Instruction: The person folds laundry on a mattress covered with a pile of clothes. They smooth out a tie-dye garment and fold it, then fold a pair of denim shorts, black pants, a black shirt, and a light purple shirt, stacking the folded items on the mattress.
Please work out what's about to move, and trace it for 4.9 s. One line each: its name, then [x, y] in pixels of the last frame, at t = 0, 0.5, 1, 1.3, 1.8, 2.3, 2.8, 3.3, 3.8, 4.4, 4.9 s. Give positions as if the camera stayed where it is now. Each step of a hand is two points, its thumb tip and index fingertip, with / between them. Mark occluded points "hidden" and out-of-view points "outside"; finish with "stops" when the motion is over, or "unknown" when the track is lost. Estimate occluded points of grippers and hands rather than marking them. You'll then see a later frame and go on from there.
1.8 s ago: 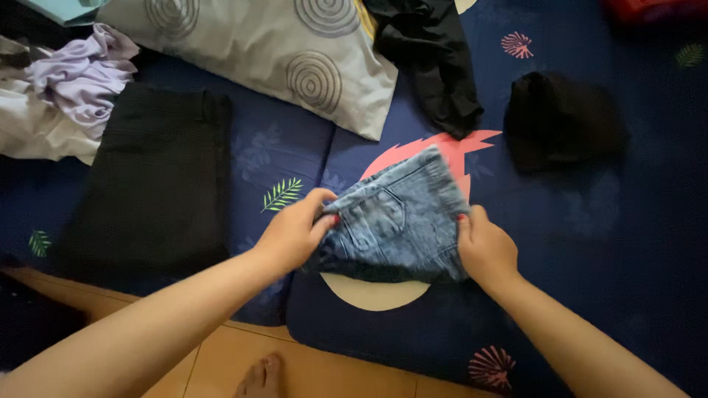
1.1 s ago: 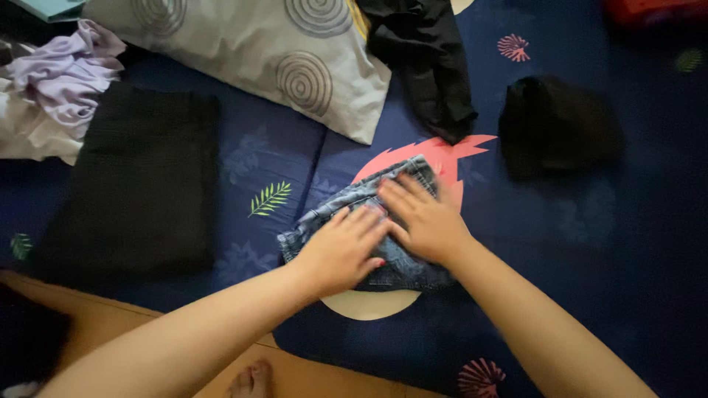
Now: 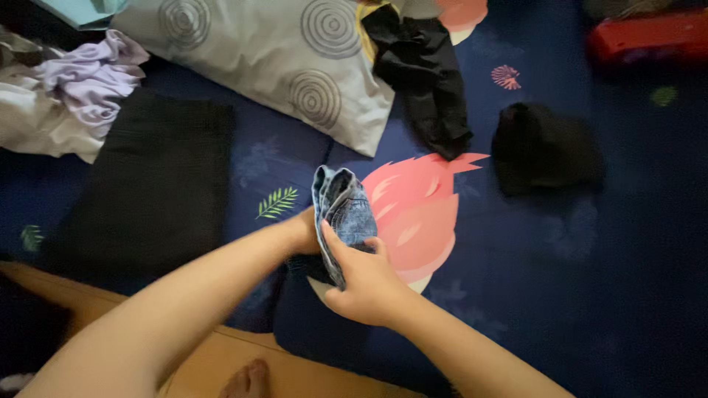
blue denim shorts: [343, 227] [331, 250] [327, 256] [317, 274] [300, 159] [323, 211] stops
black triangular garment with ribbed edge: [545, 149] [545, 149] [545, 149] [545, 149] [545, 149] [545, 149] [545, 149] [559, 150] [647, 140] [513, 279] [494, 276]
left hand: [349, 241]/[362, 225] [344, 219]/[360, 198] [327, 240]/[333, 192] [291, 252]/[296, 238] [274, 195]/[276, 180] [306, 251]/[305, 233] [345, 229]/[351, 186] [363, 188]/[358, 173] [484, 213]/[480, 123] [390, 289]/[386, 285] [461, 208]/[453, 183]
right hand: [326, 290]/[327, 221] [302, 302]/[284, 230] [317, 368]/[304, 310] [351, 323]/[342, 313] [382, 159]/[352, 163] [341, 215]/[353, 179] [346, 230]/[342, 216] [543, 180]/[544, 167] outside [543, 239]/[530, 230] [504, 242]/[506, 215]

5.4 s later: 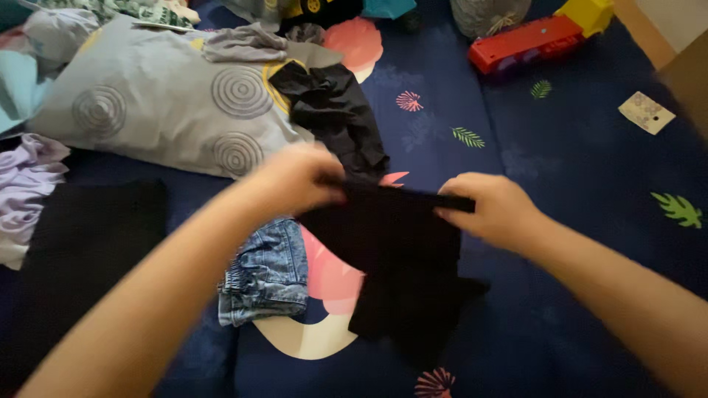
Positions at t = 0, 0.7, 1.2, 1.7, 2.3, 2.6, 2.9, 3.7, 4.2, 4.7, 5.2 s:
black triangular garment with ribbed edge: [404, 254] [377, 180] outside [478, 165] [466, 199] [460, 201] [451, 207] [429, 199] [437, 194] [440, 193] [400, 176]
left hand: [339, 198]/[339, 177] [240, 79]/[241, 69] outside [357, 225]/[365, 218] [353, 291]/[362, 280] [362, 298]/[354, 279] [363, 256]/[355, 253] [481, 324]/[485, 315] [547, 314]/[551, 308] [540, 308]/[540, 295] [343, 245]/[331, 237]
right hand: [441, 215]/[438, 197] [486, 156]/[481, 165] outside [629, 248]/[618, 231] [661, 304]/[646, 284] [665, 324]/[649, 299] [648, 311]/[639, 282] [552, 236]/[548, 233] [528, 200]/[526, 189] [535, 192]/[534, 189] [386, 138]/[382, 135]

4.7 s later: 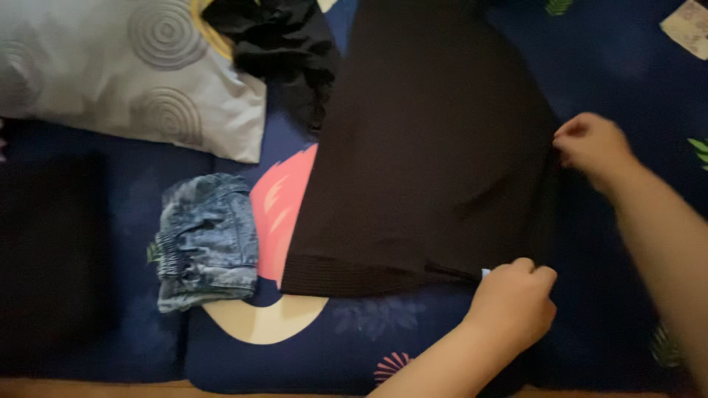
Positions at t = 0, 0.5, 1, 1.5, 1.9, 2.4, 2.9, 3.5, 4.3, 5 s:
black triangular garment with ribbed edge: [426, 160] [349, 160] [338, 174] [353, 153] [374, 212] [382, 220] [371, 216] [370, 221] [388, 245] [387, 211]
left hand: [548, 299]/[550, 282] [306, 238]/[294, 228] [297, 246]/[290, 228] [292, 266]/[326, 240] [316, 342]/[336, 334] [337, 244]/[350, 237] [342, 284]/[314, 242] [342, 323]/[343, 313] [355, 211]/[336, 168] [361, 251]/[330, 217]
right hand: [557, 141]/[557, 135] [357, 91]/[353, 87] [348, 137]/[339, 121] [424, 280]/[388, 266] [473, 353]/[445, 354] [460, 235]/[451, 225] [446, 223]/[463, 186] [472, 324]/[453, 313] [450, 204]/[450, 165] [451, 252]/[487, 221]

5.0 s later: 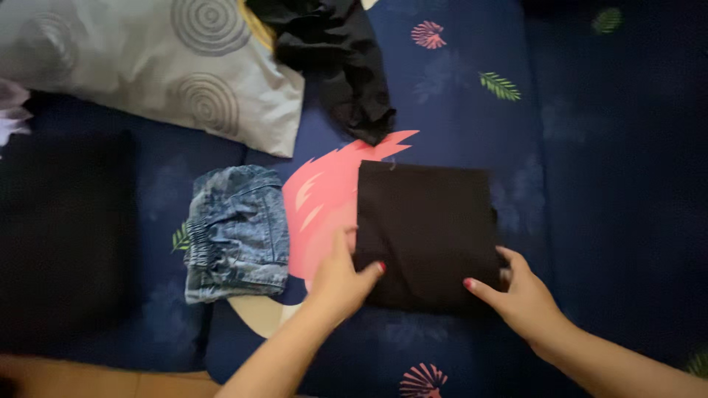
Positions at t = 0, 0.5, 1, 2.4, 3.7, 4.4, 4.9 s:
black triangular garment with ribbed edge: [426, 235] [422, 253] outside outside outside stops
small black T-shirt: [335, 57] [335, 57] [335, 57] [335, 57] [335, 57] [355, 86] [364, 89]
left hand: [378, 268]/[351, 229] [366, 285]/[371, 235] outside outside [97, 347]/[100, 278] [266, 254]/[254, 199] [321, 220]/[307, 166]
right hand: [468, 281]/[504, 254] [488, 273]/[476, 246] [149, 341]/[109, 270] outside [347, 236]/[357, 206] [390, 159]/[388, 143] [393, 84]/[396, 53]

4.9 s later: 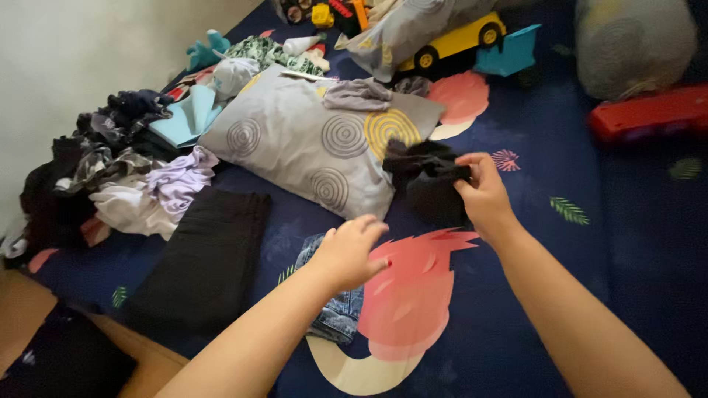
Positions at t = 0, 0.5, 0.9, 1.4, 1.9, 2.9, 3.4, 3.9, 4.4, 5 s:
small black T-shirt: [431, 182] [462, 278] [401, 183] [389, 278] [396, 275] [387, 264] [324, 247] [343, 262] [367, 264] [344, 273]
left hand: [387, 267]/[384, 228] [394, 256]/[402, 238] [328, 189]/[325, 159] [360, 338]/[372, 312] [345, 311]/[354, 304] [357, 212]/[359, 212] [287, 206]/[279, 211] [345, 236]/[322, 211] [370, 229]/[379, 229] [357, 231]/[373, 233]
right hand: [453, 181]/[456, 162] [509, 134]/[501, 102] [553, 125]/[533, 119] [487, 294]/[485, 288] [433, 363]/[444, 345] [397, 272]/[392, 262] [386, 215]/[370, 209] [398, 207]/[393, 203] [396, 242]/[393, 225] [374, 245]/[374, 244]

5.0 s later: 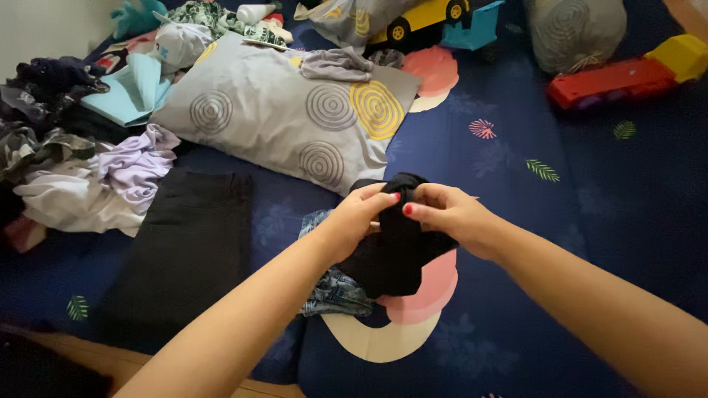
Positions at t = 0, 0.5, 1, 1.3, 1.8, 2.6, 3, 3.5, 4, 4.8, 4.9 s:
small black T-shirt: [393, 238] [396, 219] [397, 201] [393, 203] [393, 228] [387, 229] [360, 228] [382, 192] [407, 201] [412, 185] [414, 195]
left hand: [392, 196]/[406, 198] [369, 176]/[374, 192] [377, 154]/[388, 162] [360, 135]/[370, 137] [389, 177]/[397, 182] [379, 163]/[401, 176] [340, 178]/[352, 193] [360, 164]/[371, 155] [387, 154]/[394, 152] [392, 204]/[396, 162] [391, 203]/[389, 154]
right hand: [410, 209]/[405, 210] [435, 176]/[439, 177] [444, 135]/[445, 134] [449, 143]/[442, 148] [425, 171]/[426, 154] [403, 185]/[410, 200] [408, 178]/[413, 194] [423, 159]/[426, 159] [438, 155]/[432, 132] [455, 152]/[438, 134] [477, 139]/[457, 119]

